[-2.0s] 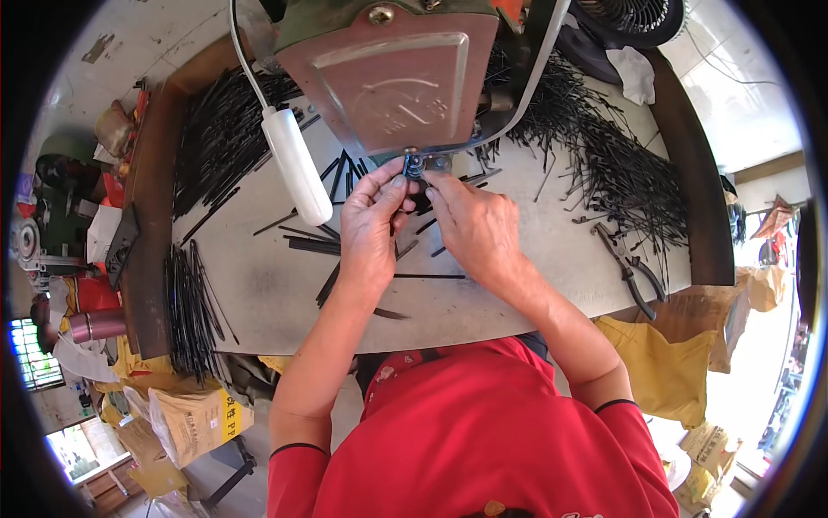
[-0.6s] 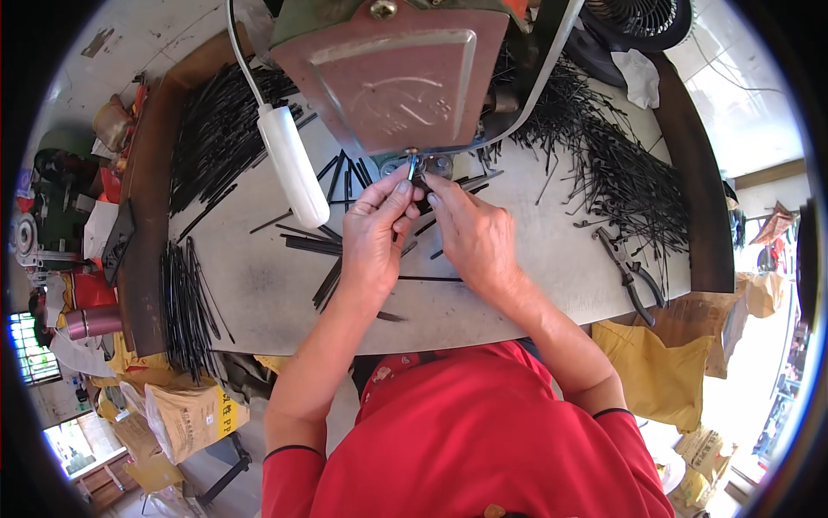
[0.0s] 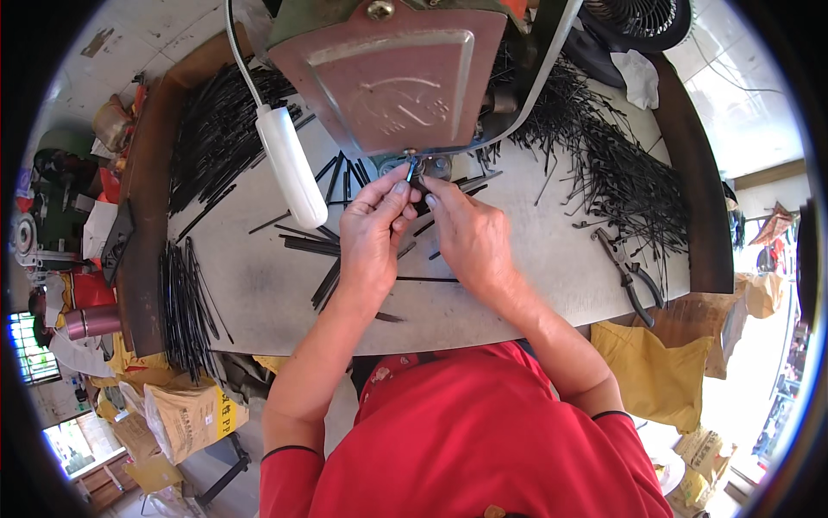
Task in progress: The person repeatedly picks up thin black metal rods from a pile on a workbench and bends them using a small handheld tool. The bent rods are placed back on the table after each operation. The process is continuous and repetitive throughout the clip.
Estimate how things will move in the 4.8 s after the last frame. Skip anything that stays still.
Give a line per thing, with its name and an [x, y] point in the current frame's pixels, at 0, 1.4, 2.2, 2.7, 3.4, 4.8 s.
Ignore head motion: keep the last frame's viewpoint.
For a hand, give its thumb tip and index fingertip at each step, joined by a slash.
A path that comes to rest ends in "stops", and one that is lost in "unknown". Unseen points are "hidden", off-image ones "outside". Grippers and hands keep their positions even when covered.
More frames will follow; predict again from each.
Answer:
short black metal rod: [402, 194] [397, 204] [395, 201] [438, 213] [503, 232] [435, 205]
thin black wire link: [423, 185] [420, 186] [422, 181] [437, 205] [457, 239] [422, 175]
left hand: [404, 185]/[407, 169] [400, 182]/[405, 169] [401, 176]/[405, 162] [401, 172]/[405, 163] [266, 197]/[267, 184] [403, 178]/[403, 161]
right hand: [441, 205]/[433, 177] [429, 201]/[428, 184] [431, 196]/[432, 184] [442, 190]/[433, 187] [483, 240]/[478, 224] [430, 186]/[422, 185]

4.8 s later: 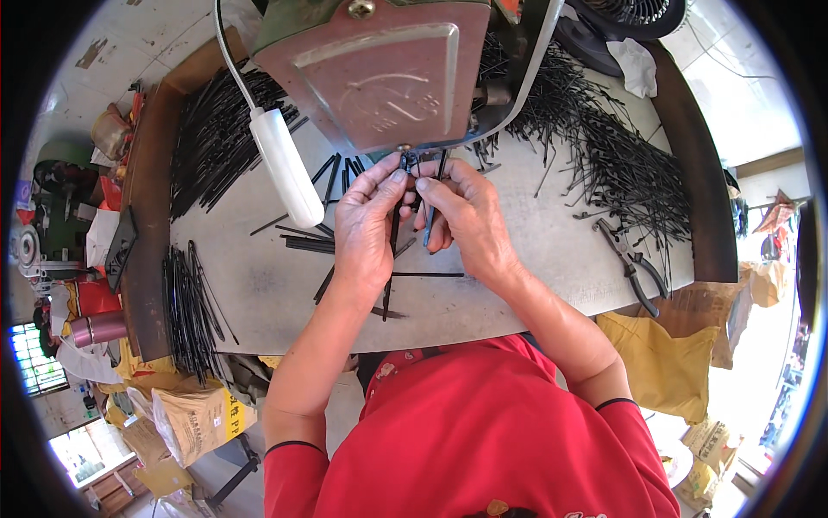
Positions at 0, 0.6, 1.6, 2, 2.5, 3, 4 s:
short black metal rod: [433, 201] [432, 199] [434, 204] [434, 198] [440, 198] [432, 199] [453, 162]
long black metal rib: [392, 246] [401, 242] [393, 244] [392, 242] [396, 247] [409, 246] [385, 168]
left hand: [401, 175]/[401, 158] [405, 178]/[404, 162] [403, 176]/[403, 161] [401, 174]/[401, 162] [407, 176]/[399, 163] [410, 212]/[402, 196] [355, 174]/[338, 170]
right hand: [427, 182]/[419, 181] [427, 184]/[420, 183] [426, 186]/[420, 188] [427, 181]/[419, 183] [428, 179]/[426, 186] [423, 179]/[420, 186] [472, 154]/[458, 155]

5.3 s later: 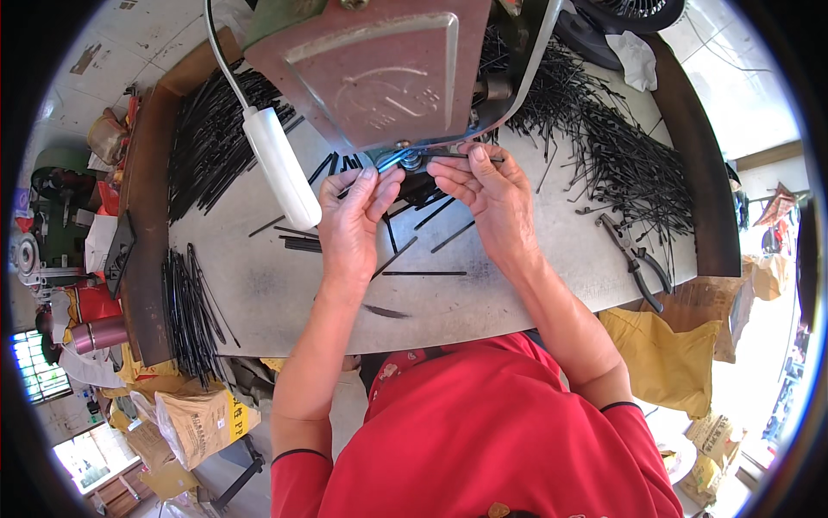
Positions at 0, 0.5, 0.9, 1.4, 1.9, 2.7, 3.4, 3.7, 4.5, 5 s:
short black metal rod: [459, 157] [447, 152] [444, 141] [339, 235] [385, 230] [385, 231] [391, 233] [389, 232] [408, 228] [409, 221]
long black metal rib: [382, 166] [368, 165] [380, 154] [348, 258] [398, 237] [398, 237] [404, 239] [406, 239] [439, 241] [441, 234]
thin black rod with end tip: hidden hidden hidden hidden [480, 268] [462, 250] [463, 247] [470, 242] [474, 250] [467, 243]
left hand: [366, 170]/[359, 172] [364, 161]/[356, 163] [348, 161]/[341, 153] [314, 175]/[323, 166] [395, 171]/[394, 167] [405, 164]/[402, 158] [404, 160]/[401, 156] [405, 170]/[398, 174] [418, 177]/[400, 184] [414, 167]/[397, 173]
right hand: [482, 145]/[468, 150] [476, 136]/[461, 145] [468, 129]/[456, 133] [600, 226]/[598, 216] [433, 190]/[437, 189] [426, 162]/[419, 170] [422, 160]/[413, 167] [424, 166]/[420, 180] [438, 181]/[424, 186] [431, 172]/[422, 183]

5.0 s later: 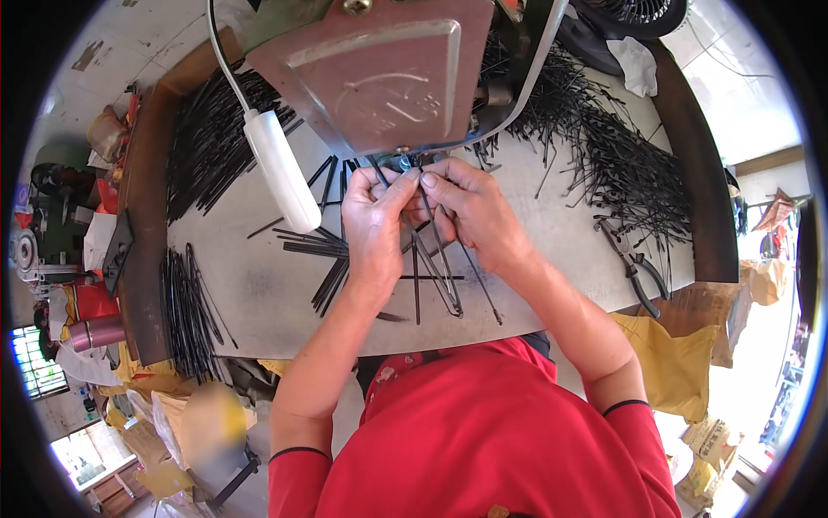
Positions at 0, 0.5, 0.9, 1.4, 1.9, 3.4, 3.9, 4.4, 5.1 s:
long black metal rib: [439, 240] [428, 244] [351, 248] hidden hidden hidden hidden hidden hidden
thin black rod with end tip: [464, 249] [471, 251] [349, 267] [221, 310] stops
short black metal rod: [463, 233] [463, 233] [463, 233] [463, 233] [405, 243] [397, 205] [387, 208] [445, 209] [458, 243]
thin black wire link: hidden hidden hidden [505, 196] [487, 193] [424, 183] [421, 178] [455, 201] [441, 206]
long black metal rib: hidden hidden hidden hidden hidden hidden hidden [257, 149] [276, 118]
left hand: [412, 173]/[395, 179] [411, 173]/[391, 177] [349, 220]/[334, 225] [384, 244]/[383, 232] [414, 230]/[409, 225] [398, 182]/[401, 164] [396, 177]/[400, 163] [421, 205]/[419, 193] [314, 113]/[310, 101]
right hand: [430, 178]/[421, 188] [432, 179]/[420, 191] [429, 224]/[415, 227] [525, 199]/[530, 194] [500, 212]/[491, 205] [446, 200]/[435, 177] [436, 186]/[433, 176] [466, 210]/[456, 190] [468, 252]/[467, 243]

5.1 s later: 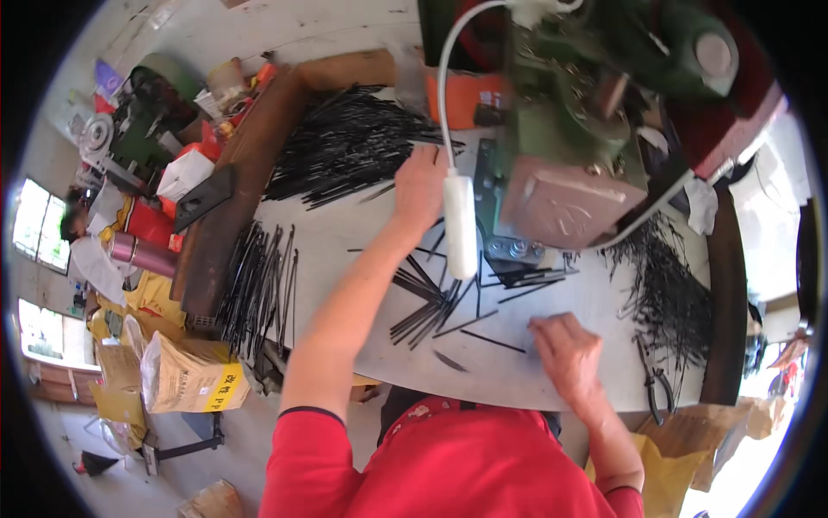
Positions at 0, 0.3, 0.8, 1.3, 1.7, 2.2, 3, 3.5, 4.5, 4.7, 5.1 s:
short black metal rod: [536, 321] [536, 335] [533, 320] [535, 297] [531, 283] [528, 282] [537, 281] [516, 288] [551, 264] [548, 255] [554, 261]
thin black wire link: [533, 289] [528, 290] [520, 290] [526, 272] [525, 256] [523, 256] hidden hidden hidden hidden hidden
long black metal rib: [420, 162] [476, 314] [495, 308] [495, 304] [494, 304] [499, 304] [505, 307] [510, 326] [511, 272] [507, 251] [498, 245]
left hand: [446, 170]/[446, 157] [504, 280]/[500, 260] [507, 266]/[503, 248] [509, 258]/[505, 242] [508, 256]/[507, 240] [508, 259]/[509, 242] [506, 272]/[501, 260] [506, 325]/[500, 298] [469, 274]/[467, 254] [472, 245]/[462, 233] [471, 238]/[461, 234]
right hand: [538, 331]/[540, 324] [526, 300]/[526, 309] [522, 295]/[523, 311] [530, 283]/[523, 290] [530, 262]/[521, 261] [528, 264]/[521, 264] [527, 261]/[523, 270] [512, 284]/[511, 278] [553, 264]/[546, 265] [560, 254]/[551, 253] [565, 258]/[558, 257]

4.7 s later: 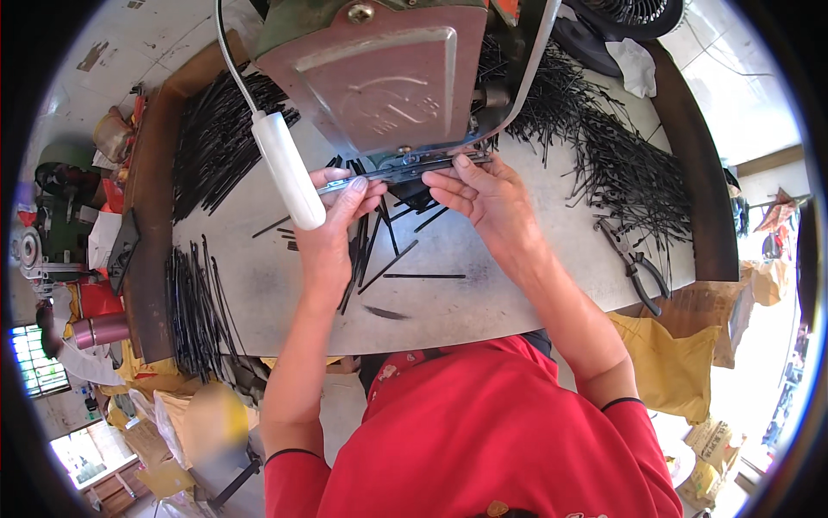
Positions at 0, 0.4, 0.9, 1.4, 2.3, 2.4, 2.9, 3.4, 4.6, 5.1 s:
left hand: [356, 181]/[346, 172] [354, 174]/[344, 174] [369, 177]/[357, 178] [366, 181]/[365, 183] [366, 173]/[364, 173] [367, 172]/[364, 172] [366, 171]/[355, 172] [364, 173]/[360, 176] [377, 177]/[367, 180] [371, 177]/[363, 177]

